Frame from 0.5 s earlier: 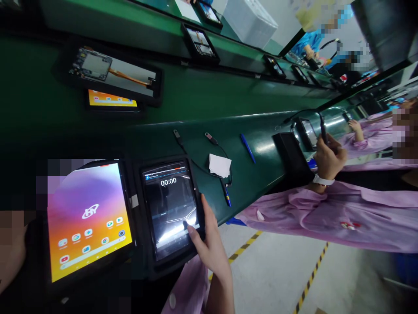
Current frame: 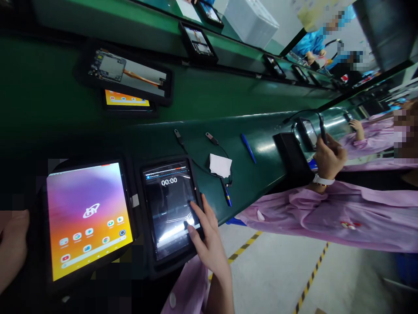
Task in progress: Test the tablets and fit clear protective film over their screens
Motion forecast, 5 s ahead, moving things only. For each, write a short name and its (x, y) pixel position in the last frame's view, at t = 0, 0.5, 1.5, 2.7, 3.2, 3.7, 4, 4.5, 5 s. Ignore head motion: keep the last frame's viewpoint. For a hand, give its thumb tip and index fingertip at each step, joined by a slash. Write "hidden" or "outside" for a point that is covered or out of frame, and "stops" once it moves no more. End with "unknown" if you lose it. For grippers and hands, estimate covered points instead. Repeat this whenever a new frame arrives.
black tablet with recorder app: (172, 212) (172, 213) (183, 230) (182, 216) (198, 239) (211, 260) (200, 245) (154, 254) (158, 240)
short black adapter cable: (193, 160) (193, 160) (193, 160) (193, 160) (193, 160) (149, 145) (199, 161) (187, 185) (183, 179)
right hand: (190, 226)/(192, 203) (198, 221)/(199, 199) (216, 175)/(209, 172) (199, 129)/(192, 140) (111, 199)/(94, 187) (123, 148)/(122, 149) (183, 147)/(198, 161) (190, 234)/(178, 226) (188, 211)/(170, 215)

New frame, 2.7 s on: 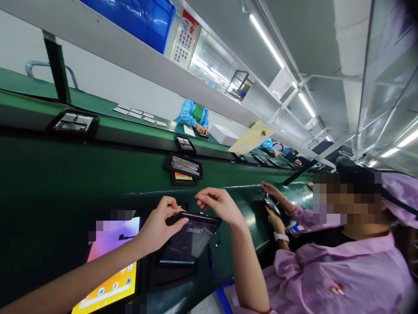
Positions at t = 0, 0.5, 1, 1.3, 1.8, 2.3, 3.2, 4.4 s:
black tablet with recorder app: (189, 239) (196, 259) (204, 280) (198, 245) (181, 243) (182, 239) (196, 240) (183, 241)
short black adapter cable: (192, 217) (192, 217) (166, 205) (197, 217) (189, 230) (188, 226) (177, 222) (183, 215)
right hand: (198, 196)/(195, 200) (139, 241)/(131, 231) (159, 204)/(156, 205) (191, 204)/(197, 212) (195, 230)/(191, 230) (195, 222)/(189, 224) (178, 225)/(171, 225) (191, 219)/(190, 224)

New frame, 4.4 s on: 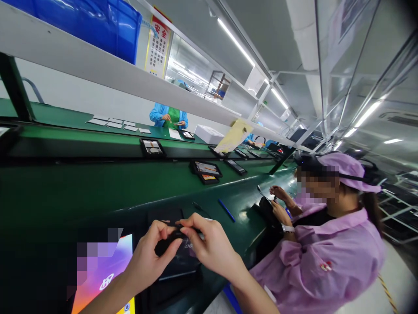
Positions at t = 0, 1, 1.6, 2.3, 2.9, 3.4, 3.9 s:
black tablet with recorder app: (180, 253) (186, 245) (187, 243) (184, 244) (182, 243) (196, 246) (183, 259)
short black adapter cable: (178, 224) hidden hidden hidden hidden hidden (206, 175)
left hand: (174, 237)/(165, 240) (136, 208)/(133, 210) (136, 207)/(132, 211) (135, 207)/(131, 212) (138, 225)/(100, 191) (170, 242)/(173, 229) (159, 231)/(156, 224)
right hand: (185, 228)/(184, 233) (185, 230)/(178, 210) (184, 230)/(178, 209) (189, 220)/(178, 210) (189, 219)/(178, 210) (180, 205)/(183, 211) (222, 179)/(215, 181)

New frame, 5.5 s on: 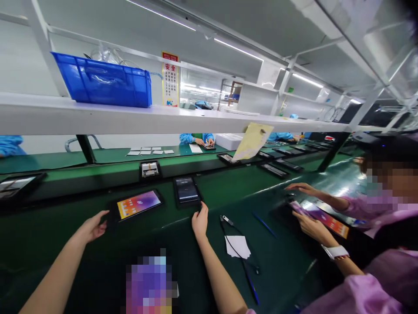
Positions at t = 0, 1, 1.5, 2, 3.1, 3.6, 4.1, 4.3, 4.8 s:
black tablet with recorder app: (187, 191) (222, 183) stops
black tablet with colorful wallpaper: (149, 288) (149, 288) (150, 312) outside (154, 303) stops
black tablet with colorful wallpaper: (138, 205) (182, 261) (211, 299) (212, 297) (213, 298) (215, 297) (223, 303) (224, 306) (217, 296)
short black adapter cable: (231, 244) (231, 244) (231, 244) (231, 244) (233, 255) (234, 248) (205, 247) (203, 252) (190, 244)
left hand: (112, 207)/(111, 214) (116, 313)/(114, 286) outside/(118, 301) (141, 301)/(122, 282) (202, 250)/(195, 259) (198, 247)/(195, 254) (204, 262)/(191, 265) (202, 268)/(184, 275) (195, 244)/(184, 246)

